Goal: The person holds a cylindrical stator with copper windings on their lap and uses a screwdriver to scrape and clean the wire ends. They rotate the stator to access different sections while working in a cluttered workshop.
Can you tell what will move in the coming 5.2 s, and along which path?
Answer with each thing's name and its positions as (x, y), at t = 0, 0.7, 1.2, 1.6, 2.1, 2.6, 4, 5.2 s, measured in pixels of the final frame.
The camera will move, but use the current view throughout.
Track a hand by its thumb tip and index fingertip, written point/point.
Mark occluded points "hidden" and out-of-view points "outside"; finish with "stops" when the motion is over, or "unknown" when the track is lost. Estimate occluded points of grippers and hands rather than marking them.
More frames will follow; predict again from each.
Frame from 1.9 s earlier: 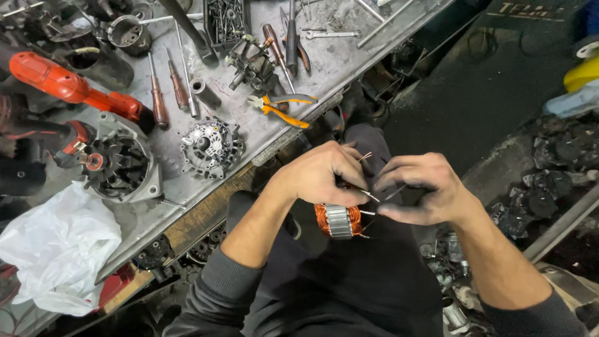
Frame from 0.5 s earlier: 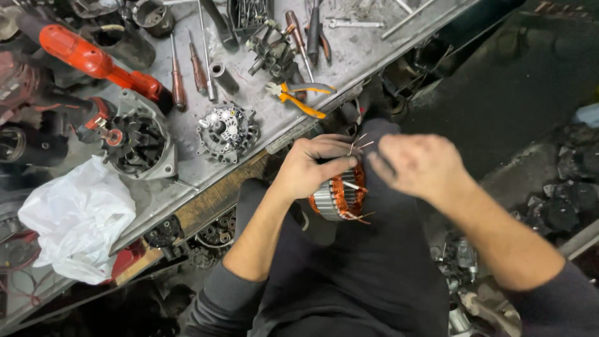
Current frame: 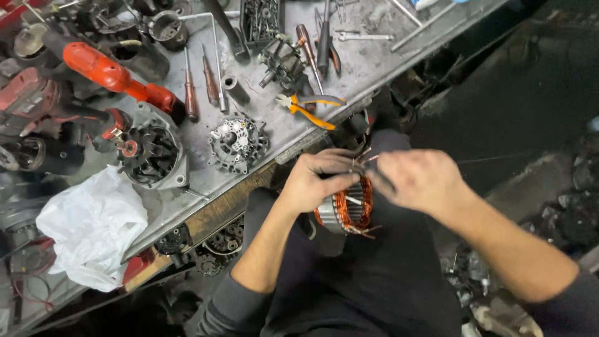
stator with copper windings: (343, 204) (372, 222) (370, 227) (352, 224) (372, 209) (352, 203) (392, 213) (381, 215)
thin blue-grey scraping blade: (440, 163) (415, 183) (420, 185) (400, 181) (412, 187) (434, 204) (451, 235) (419, 172)
left hand: (354, 182)/(359, 171) (378, 181)/(376, 174) (382, 190)/(381, 180) (365, 183)/(366, 174) (387, 189)/(382, 183) (410, 199)/(400, 195) (395, 182)/(403, 168) (381, 177)/(385, 169)
right hand: (372, 171)/(394, 173) (399, 174)/(428, 185) (407, 179)/(433, 185) (385, 176)/(410, 180) (401, 185)/(429, 191) (425, 199)/(456, 213) (424, 207)/(420, 202) (422, 177)/(436, 172)

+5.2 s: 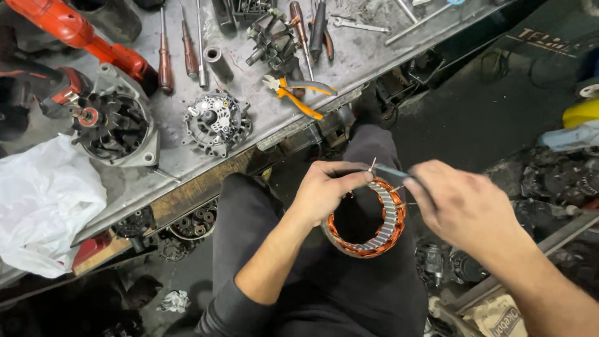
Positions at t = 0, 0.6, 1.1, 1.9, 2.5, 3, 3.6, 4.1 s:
stator with copper windings: (364, 217) (367, 215) (367, 215) (367, 221) (374, 225) (380, 229) (387, 227) (397, 240)
thin blue-grey scraping blade: (407, 177) (406, 168) (442, 186) (426, 178) (418, 162) (410, 190) (421, 177) (425, 192)
left hand: (367, 178)/(371, 170) (370, 178)/(375, 171) (372, 178)/(376, 170) (376, 182)/(380, 170) (383, 183)/(384, 179) (387, 189)/(388, 178) (397, 186)/(396, 179) (407, 198)/(403, 191)
right hand: (410, 182)/(423, 178) (401, 164)/(422, 163) (420, 196)/(423, 190) (436, 184)/(439, 168) (422, 166)/(449, 174) (414, 175)/(441, 186) (419, 186)/(445, 187) (424, 201)/(449, 199)

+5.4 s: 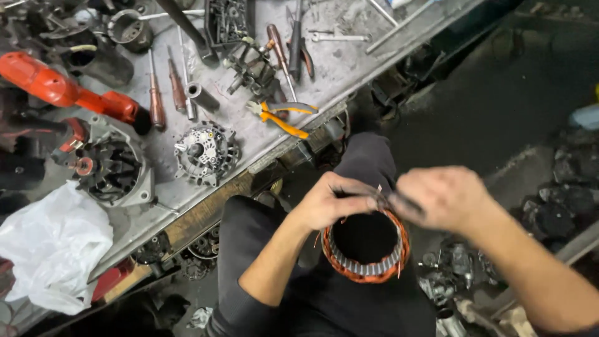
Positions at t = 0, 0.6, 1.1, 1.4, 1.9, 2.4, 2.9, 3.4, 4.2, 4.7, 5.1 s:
stator with copper windings: (365, 241) (364, 241) (362, 244) (364, 241) (360, 238) (365, 242) (365, 241) (377, 249) (387, 276) (390, 277) (377, 244)
thin blue-grey scraping blade: (401, 200) (402, 176) (400, 182) (403, 168) (408, 165) (417, 159) (416, 160) (425, 172) (422, 201) (429, 192) (455, 169)
left hand: (369, 204)/(376, 197) (368, 204)/(376, 200) (366, 207)/(373, 203) (365, 205)/(374, 201) (363, 200)/(370, 195) (371, 206)/(375, 199) (373, 203)/(378, 197) (381, 208)/(382, 199) (391, 237)/(391, 226) (394, 235)/(393, 228) (384, 211)/(383, 200)
right hand: (395, 199)/(408, 194) (397, 185)/(418, 187) (395, 190)/(420, 195) (394, 178)/(422, 187) (398, 178)/(429, 193) (407, 176)/(439, 189) (405, 179)/(438, 189) (417, 185)/(448, 198) (429, 192)/(464, 208) (434, 185)/(474, 202) (445, 177)/(465, 171)

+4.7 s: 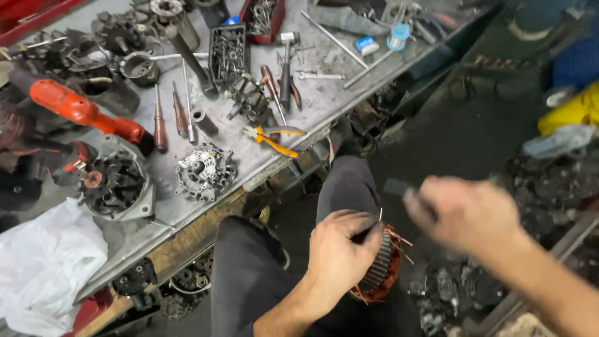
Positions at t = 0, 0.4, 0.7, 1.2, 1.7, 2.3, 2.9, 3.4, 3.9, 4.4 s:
stator with copper windings: (378, 265) (366, 241) (356, 228) (346, 225) (351, 229) (359, 231) (371, 230) (377, 231) (391, 236) (408, 258)
thin blue-grey scraping blade: (407, 192) (429, 178) (397, 200) (402, 217) (409, 221) (408, 253) (443, 233) (397, 182) (406, 198) (436, 224)
left hand: (379, 226)/(378, 221) (370, 210)/(369, 202) (350, 189)/(357, 184) (335, 188)/(339, 176) (336, 195)/(343, 190) (327, 197)/(323, 184) (362, 190)/(355, 182) (369, 194)/(374, 192) (384, 206)/(380, 201) (406, 222)/(396, 211)
right hand: (411, 186)/(444, 198) (421, 185)/(437, 180) (390, 206)/(385, 199) (382, 232)/(383, 204) (395, 231)/(384, 216) (381, 258)/(387, 232) (425, 237)/(427, 224) (399, 185)/(414, 186) (411, 202)/(421, 197) (449, 222)/(447, 216)

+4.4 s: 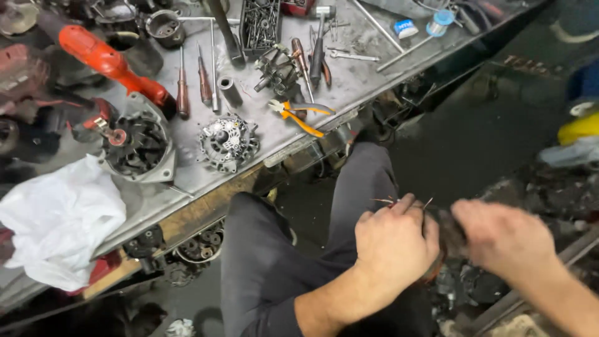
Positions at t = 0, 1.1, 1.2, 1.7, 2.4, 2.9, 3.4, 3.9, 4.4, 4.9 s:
stator with copper windings: (426, 257) (353, 224) (352, 224) (345, 224) (358, 241) (351, 235) (337, 241) (346, 237) (354, 236) (348, 240)
thin blue-grey scraping blade: (451, 223) (389, 184) (381, 161) (375, 161) (397, 218) (381, 212) (404, 166) (363, 187) (391, 136) (380, 184)
left hand: (427, 221)/(415, 209) (358, 197)/(365, 197) (355, 188)/(367, 186) (345, 187)/(355, 186) (364, 215)/(361, 202) (332, 206)/(336, 199) (324, 208)/(332, 206) (333, 205)/(336, 213) (341, 203)/(339, 211) (331, 203)/(331, 198)
right hand: (464, 222)/(463, 216) (380, 175)/(392, 171) (381, 165)/(397, 163) (363, 158)/(382, 158) (377, 259)/(390, 209) (368, 224)/(376, 204) (352, 198)/(354, 191) (350, 182)/(371, 180) (388, 138)/(407, 142) (367, 199)/(364, 203)

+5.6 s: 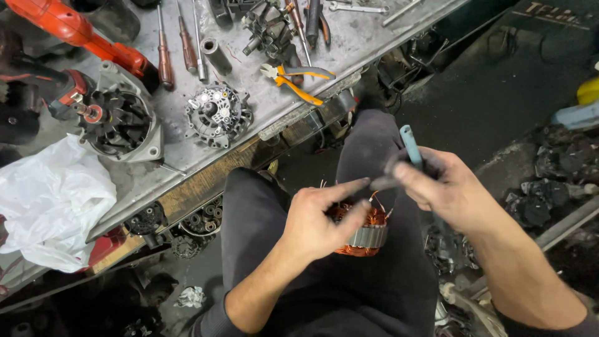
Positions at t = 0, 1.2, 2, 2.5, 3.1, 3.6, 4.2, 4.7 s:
stator with copper windings: (362, 229) (381, 237) (385, 196) (372, 161) (371, 157) (367, 166) (364, 166) (361, 173)
thin blue-grey scraping blade: (414, 154) (431, 182) (465, 172) (470, 149) (453, 130) (470, 141) (436, 148) (456, 140)
left hand: (362, 200)/(366, 183) (393, 209)/(388, 206) (412, 163)/(389, 180) (418, 167)/(398, 165) (413, 165)/(397, 166) (414, 160)/(394, 174) (414, 166)/(394, 176) (418, 171)/(400, 187)
right hand: (399, 171)/(393, 172) (433, 195)/(431, 193) (465, 181)/(472, 175) (465, 156)/(466, 147) (450, 136)/(470, 148) (462, 143)/(487, 149) (436, 153)/(460, 161) (457, 148)/(485, 162)

